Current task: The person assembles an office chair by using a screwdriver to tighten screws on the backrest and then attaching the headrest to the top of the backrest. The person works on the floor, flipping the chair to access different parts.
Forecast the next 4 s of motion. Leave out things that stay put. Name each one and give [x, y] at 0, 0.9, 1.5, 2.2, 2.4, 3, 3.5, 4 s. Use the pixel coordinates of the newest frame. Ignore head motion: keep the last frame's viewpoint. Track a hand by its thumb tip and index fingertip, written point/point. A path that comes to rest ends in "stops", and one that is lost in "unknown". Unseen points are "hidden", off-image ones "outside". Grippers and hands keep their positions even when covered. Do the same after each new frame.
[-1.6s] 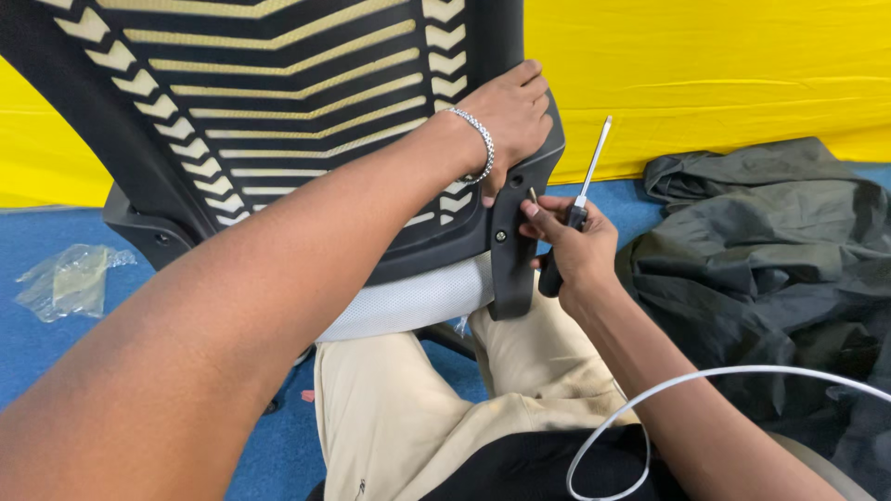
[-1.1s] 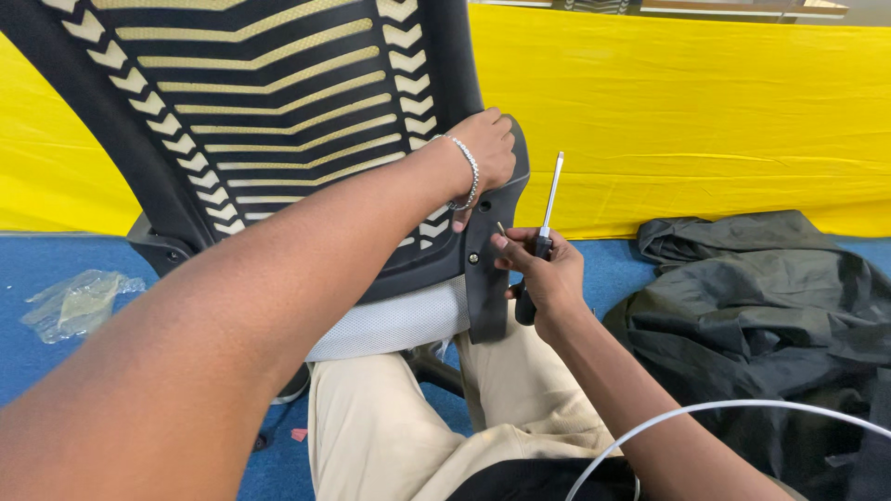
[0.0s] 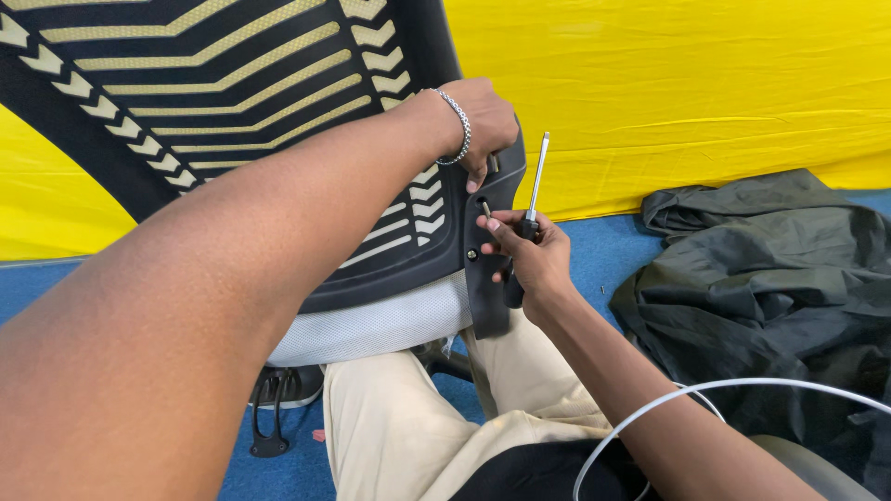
black mesh-back office chair: [267, 153] [267, 154] [266, 153] [267, 179] [275, 219] [280, 222] [286, 222] [308, 213]
black-handled screwdriver: [529, 225] [529, 227] [530, 228] [531, 246] [512, 243] [497, 254] [524, 234] [546, 248]
small metal screw: [486, 210] [485, 214] [488, 214] [508, 230] hidden hidden hidden hidden
left hand: [466, 190]/[468, 159] [464, 205]/[461, 164] [464, 204]/[453, 159] [445, 194]/[441, 155] [479, 187]/[476, 150] [262, 317]/[294, 340] [285, 337]/[296, 364] [289, 352]/[298, 384]
right hand: [492, 222]/[495, 220] [492, 223]/[495, 222] [495, 224]/[497, 222] [502, 236]/[511, 237] [493, 240]/[485, 231] [488, 254]/[476, 263] [513, 239]/[502, 250] [533, 248]/[523, 259]

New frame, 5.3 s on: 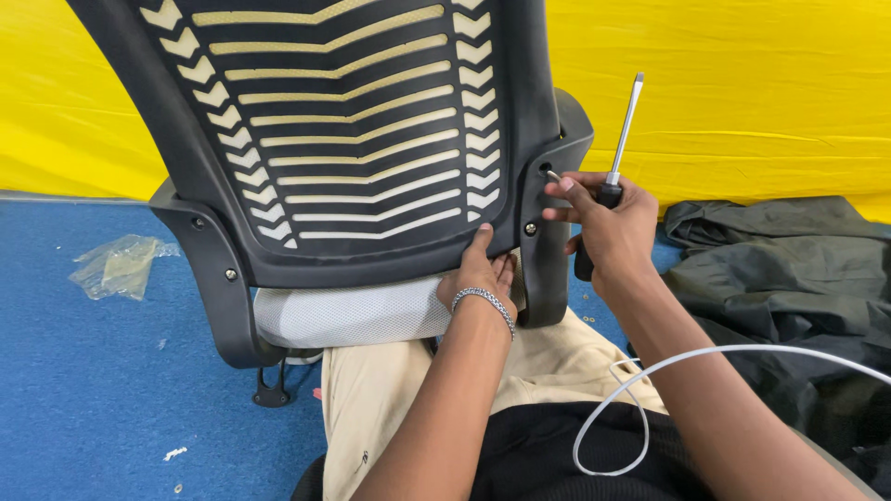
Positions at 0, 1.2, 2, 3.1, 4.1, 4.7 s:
black mesh-back office chair: [359, 161] [346, 172] [350, 154] [352, 123] stops
black-handled screwdriver: [608, 192] [607, 173] [605, 182] [601, 180] [591, 169] [594, 162]
small metal screw: [553, 175] hidden [560, 169] [555, 164] [556, 158] [556, 152]
left hand: [487, 225]/[489, 248] [538, 155]/[533, 119] [531, 181]/[546, 128] [526, 171]/[535, 124] stops
right hand: [565, 180]/[568, 179] [559, 165]/[561, 172] [566, 170]/[563, 175] [564, 170]/[559, 177] [554, 168]/[562, 160] [550, 152]/[567, 179]

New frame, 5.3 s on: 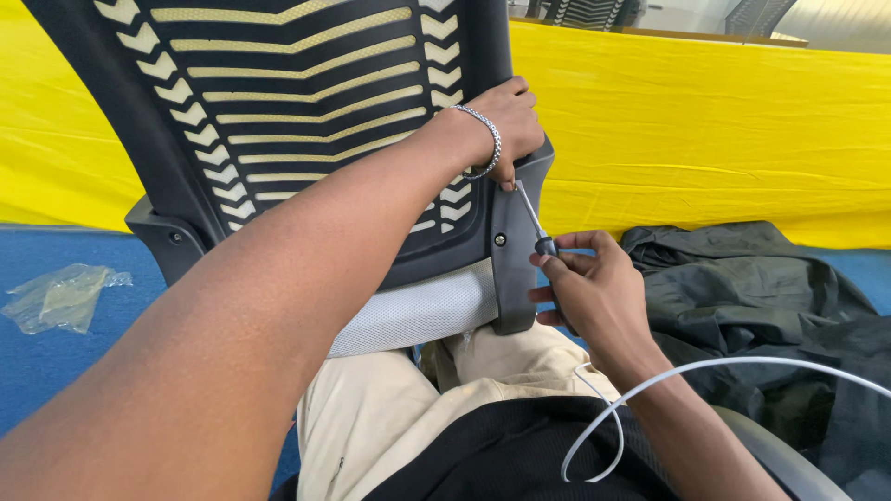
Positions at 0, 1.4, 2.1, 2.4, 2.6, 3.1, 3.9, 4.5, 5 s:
black-handled screwdriver: [546, 248] [562, 242] [565, 227] [565, 229] [566, 232] [565, 223] [567, 221] [567, 225] [563, 233]
left hand: [503, 193]/[501, 154] [500, 195]/[510, 189] [496, 186]/[511, 184] stops
right hand: [546, 260]/[559, 247] [567, 272]/[576, 226] [570, 241]/[585, 229] [566, 255]/[597, 224] [574, 261]/[591, 228] [572, 234]/[581, 228] [571, 244]/[587, 230] [570, 245]/[592, 222] [566, 251]/[585, 236]

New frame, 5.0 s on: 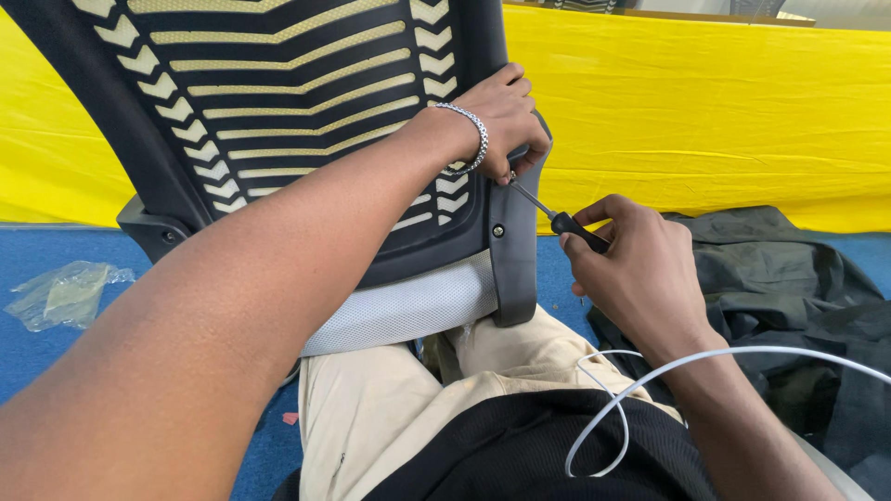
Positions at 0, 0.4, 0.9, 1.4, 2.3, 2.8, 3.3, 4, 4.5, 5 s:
black-handled screwdriver: [562, 224] [563, 221] [559, 220] [561, 206] [563, 213] [570, 220] [566, 212] [560, 214] [565, 213] [567, 203]
right hand: [565, 242]/[584, 227] [566, 242]/[587, 218] [563, 241]/[584, 221] [571, 231]/[582, 205] [566, 224]/[586, 233] [585, 247]/[600, 218] [570, 222]/[584, 221] [572, 236]/[583, 221] [563, 233]/[612, 217] [574, 225]/[587, 205]

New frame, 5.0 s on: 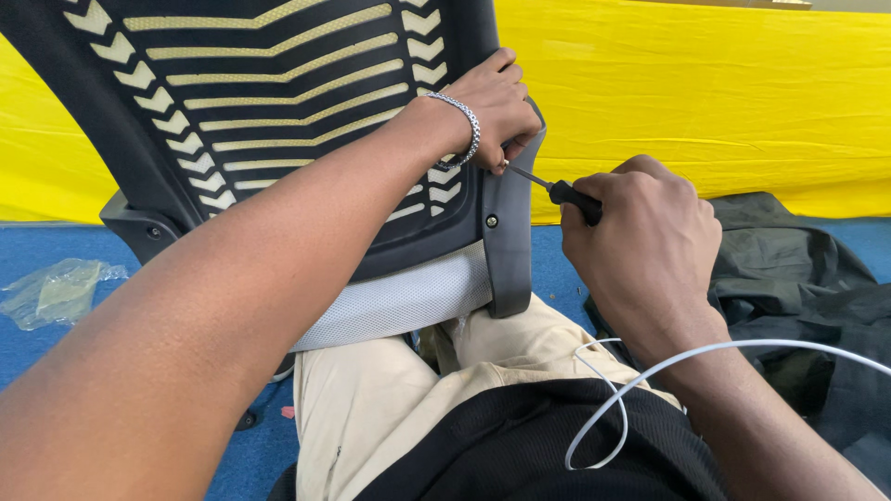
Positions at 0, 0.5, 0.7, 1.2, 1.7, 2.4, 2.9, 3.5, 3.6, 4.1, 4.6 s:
black-handled screwdriver: [561, 192] [559, 208] [561, 213] [562, 203] [561, 207] [556, 205] [554, 206] [554, 206] [552, 204] stops
left hand: [491, 177]/[498, 161] [498, 179]/[497, 163] [499, 177]/[497, 162] [491, 172]/[497, 157] [495, 170]/[495, 151] [475, 173]/[515, 134] [480, 174]/[491, 119] [490, 177]/[502, 129] [490, 175]/[500, 127] [486, 175]/[501, 127] [484, 170]/[494, 125]
right hand: [569, 214]/[582, 193] [541, 229]/[585, 187] [571, 239]/[584, 202] [567, 208]/[584, 209] [562, 222]/[586, 203] [566, 232]/[576, 202] [561, 231]/[567, 198] [564, 224]/[573, 201] [558, 222]/[569, 200] [550, 226]/[569, 200] [551, 225]/[565, 203]

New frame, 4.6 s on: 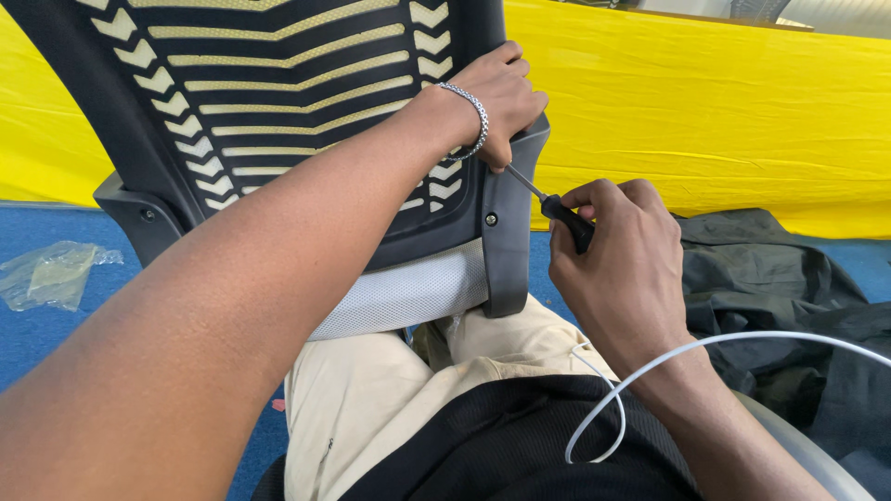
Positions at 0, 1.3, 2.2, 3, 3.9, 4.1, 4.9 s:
right hand: [558, 226]/[573, 205] [564, 216]/[571, 194] [557, 229]/[556, 202] [535, 243]/[569, 193] [552, 232]/[583, 223] [566, 240]/[591, 208] [550, 207]/[580, 221]

